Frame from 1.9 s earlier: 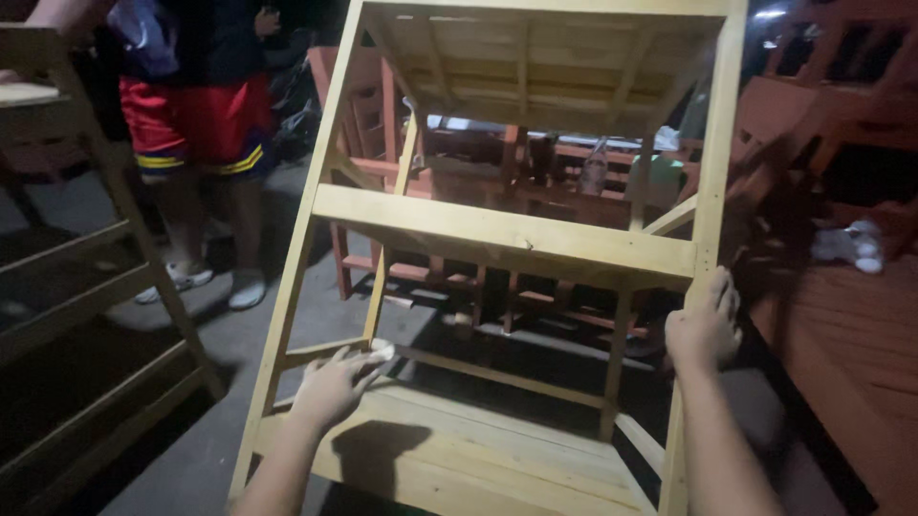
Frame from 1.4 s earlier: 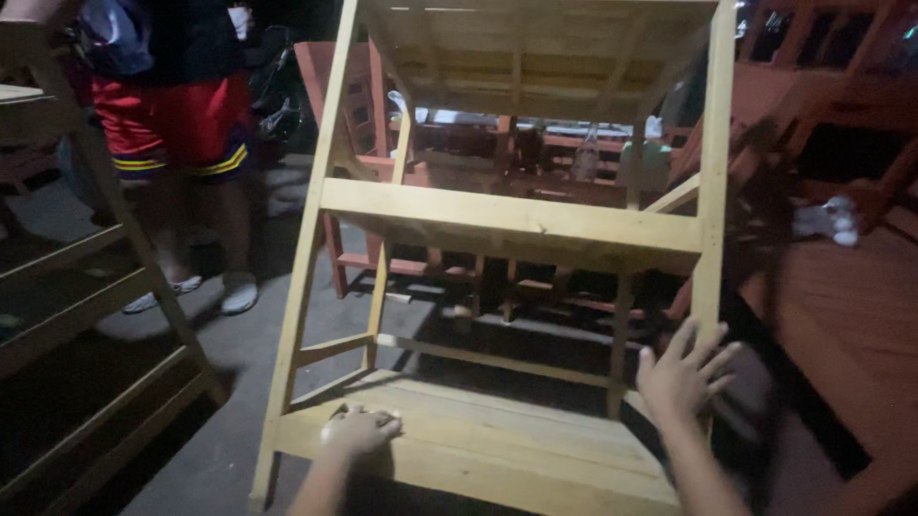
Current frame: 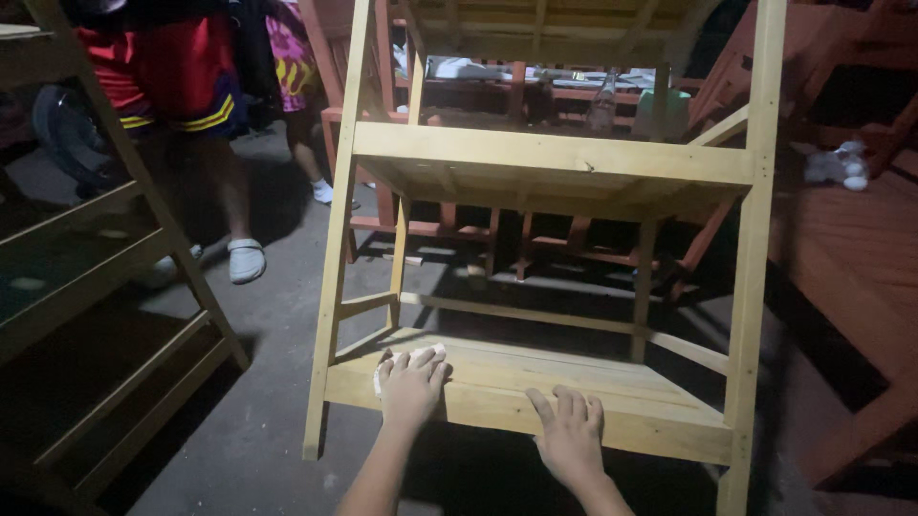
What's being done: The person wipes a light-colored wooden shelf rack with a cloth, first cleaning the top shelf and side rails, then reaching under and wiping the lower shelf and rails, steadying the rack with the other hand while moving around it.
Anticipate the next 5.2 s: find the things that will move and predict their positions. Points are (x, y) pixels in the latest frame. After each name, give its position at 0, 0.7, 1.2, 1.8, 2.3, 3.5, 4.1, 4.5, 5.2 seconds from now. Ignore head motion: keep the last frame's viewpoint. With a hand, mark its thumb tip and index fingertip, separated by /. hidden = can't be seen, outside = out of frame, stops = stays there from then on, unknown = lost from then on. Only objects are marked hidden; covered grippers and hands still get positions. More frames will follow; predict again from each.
small white cloth: (409, 367) (415, 368) (354, 357) (368, 372) (368, 373) (391, 380) (380, 374) (488, 393) (576, 409)
left hand: (451, 356)/(447, 344) (452, 385)/(439, 363) (395, 347)/(384, 333) (412, 375)/(418, 359) (403, 379)/(420, 361) (400, 389)/(413, 375) (393, 382)/(399, 372) (521, 412)/(538, 396) (579, 440)/(602, 417)
right hand: (537, 437)/(532, 385) (547, 424)/(530, 379) (544, 426)/(533, 382) (544, 421)/(536, 387) (500, 429)/(507, 379) (496, 432)/(508, 382) (545, 443)/(566, 395) (651, 445)/(680, 399) (659, 439)/(684, 394)

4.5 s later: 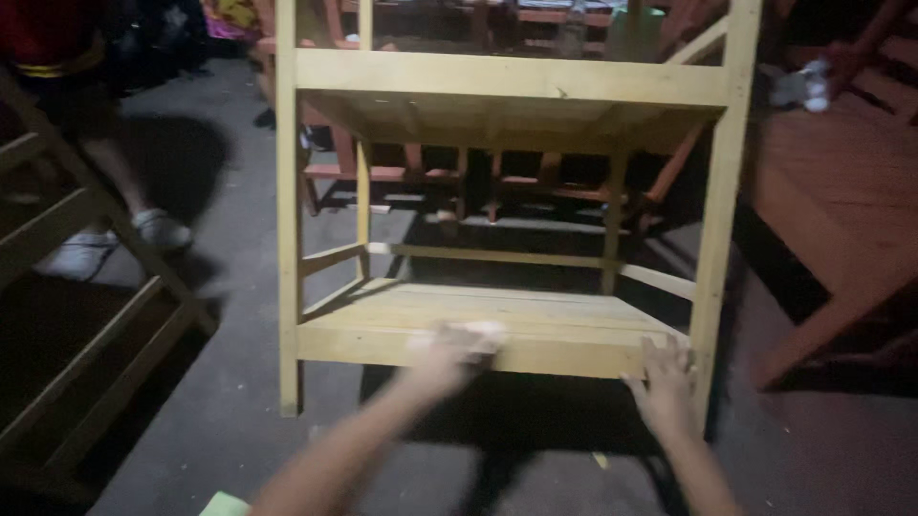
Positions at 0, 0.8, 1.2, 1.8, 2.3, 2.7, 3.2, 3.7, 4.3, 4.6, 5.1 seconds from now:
small white cloth: (462, 337) (548, 344) (365, 336) (494, 341) (553, 343) (513, 347) (677, 349) (667, 356) (663, 350) (662, 357) (652, 349)
left hand: (495, 352)/(510, 336) (551, 372)/(573, 349) (380, 350)/(403, 333) (495, 361)/(523, 335) (552, 361)/(586, 331) (508, 381)/(549, 342) (676, 375)/(708, 346) (669, 380)/(706, 359) (691, 366)/(697, 345) (688, 377)/(707, 347) (680, 361)/(684, 323)
right hand: (618, 370)/(645, 326) (625, 364)/(648, 321) (620, 361)/(651, 317) (618, 348)/(656, 310) (628, 353)/(651, 310) (699, 371)/(734, 338) (684, 388)/(722, 344) (695, 373)/(704, 347) (700, 375)/(721, 335) stops

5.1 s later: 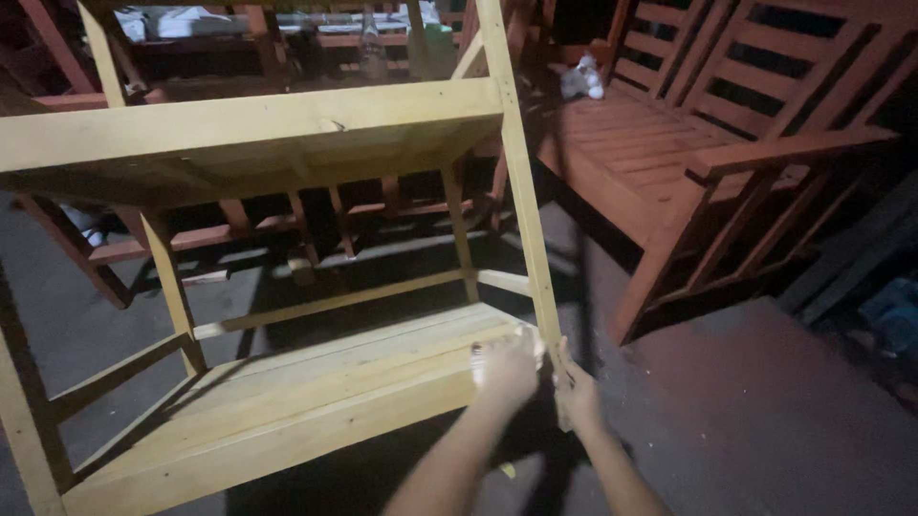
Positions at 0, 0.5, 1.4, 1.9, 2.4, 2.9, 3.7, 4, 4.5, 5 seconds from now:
small white cloth: (505, 355) (507, 365) (487, 366) (337, 421) (441, 388) (489, 366) (281, 421) (339, 412) (297, 421) (354, 393)
left hand: (529, 360)/(525, 321) (532, 377)/(535, 333) (522, 377)/(516, 346) (375, 439)/(391, 388) (456, 410)/(468, 367) (513, 367)/(520, 351) (317, 429)/(315, 415) (378, 414)/(374, 398) (316, 433)/(321, 412) (349, 428)/(346, 399)
right hand: (549, 366)/(560, 322) (551, 361)/(561, 324) (547, 369)/(561, 324) (543, 369)/(561, 323) (545, 369)/(554, 339) (536, 355)/(558, 321) (532, 347)/(550, 321) (530, 347)/(549, 316) (525, 353)/(540, 318) (393, 411)/(397, 364)

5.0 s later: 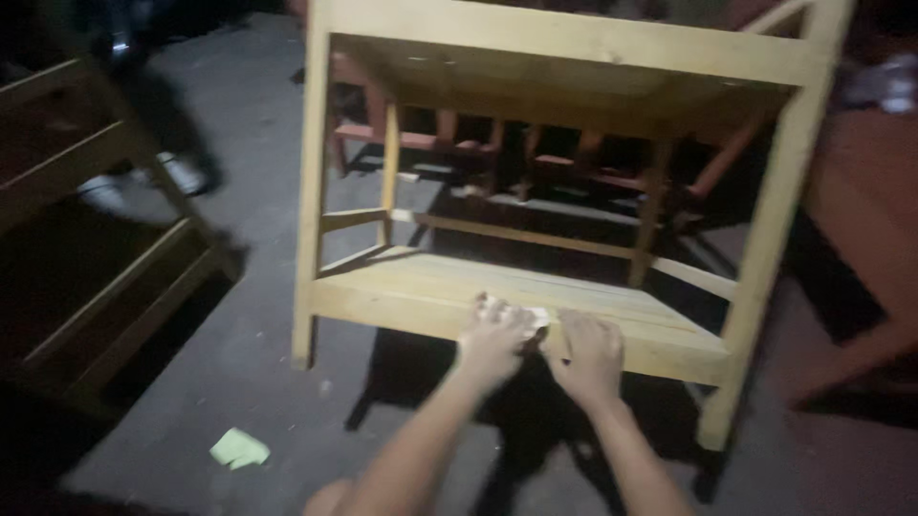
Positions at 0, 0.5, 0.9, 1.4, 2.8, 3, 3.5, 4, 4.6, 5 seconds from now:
small white cloth: (519, 317) (487, 339) (407, 321) (402, 326) (404, 330) (414, 332) (362, 314) (399, 328) (317, 317) (326, 317)
left hand: (505, 344)/(511, 318) (477, 350)/(486, 313) (416, 308)/(401, 293) (409, 317)/(387, 296) (423, 349)/(411, 323) (447, 343)/(433, 317) (383, 310)/(361, 288) (399, 322)/(380, 299) (364, 319)/(340, 304) (361, 320)/(336, 311)
right hand: (543, 349)/(563, 310) (550, 345)/(558, 311) (469, 330)/(476, 307) (470, 338)/(475, 310) (476, 340)/(474, 313) (472, 334)/(478, 308) (475, 336)/(474, 317) stops

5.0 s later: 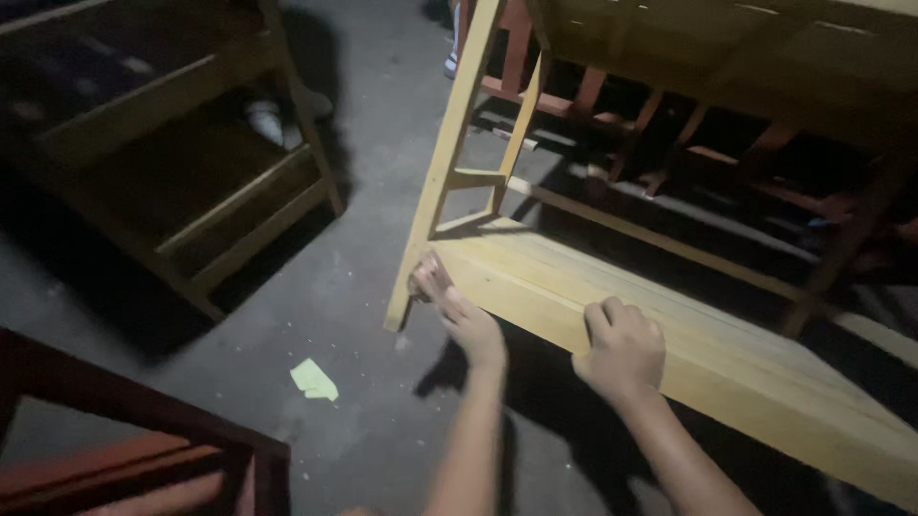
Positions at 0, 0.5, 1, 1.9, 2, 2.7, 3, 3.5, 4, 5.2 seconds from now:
small white cloth: (427, 278) (528, 328) (509, 317) (513, 309) (468, 289) (758, 411) (484, 312) (447, 276) (388, 239) (505, 293)
left hand: (463, 291)/(437, 274) (552, 336)/(528, 306) (534, 311)/(501, 283) (521, 303)/(499, 280) (489, 278)/(462, 254) (701, 424)/(771, 406) (504, 324)/(552, 308) (496, 330)/(566, 349) (460, 299)/(517, 278) (536, 290)/(522, 277)
right hand: (592, 344)/(594, 323) (592, 357)/(593, 311) (600, 343)/(597, 309) (605, 350)/(599, 308) (637, 373)/(641, 330) (775, 452)/(813, 397) (764, 444)/(801, 392) (760, 445)/(800, 389) (770, 447)/(803, 394) (581, 418)/(651, 354)

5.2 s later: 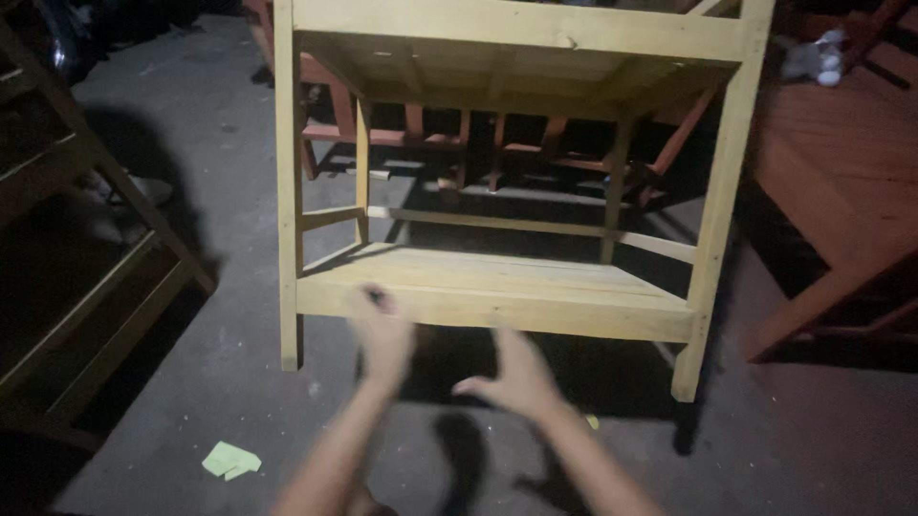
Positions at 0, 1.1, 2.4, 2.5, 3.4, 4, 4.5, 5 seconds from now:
small white cloth: (373, 305) (462, 305) (359, 294) (444, 298) (522, 308) (528, 312) (575, 317) (598, 311)
left hand: (397, 294)/(382, 287) (467, 335)/(511, 325) (384, 321)/(436, 305) (440, 331)/(486, 305) (538, 347)/(588, 344) (529, 350)/(579, 328) (572, 360)/(603, 347) (599, 357)/(618, 350)
right hand: (465, 381)/(498, 312) (583, 336)/(602, 287) (584, 340)/(602, 294) (582, 339)/(599, 293) (675, 335)/(682, 336) (695, 331)/(671, 335) stops

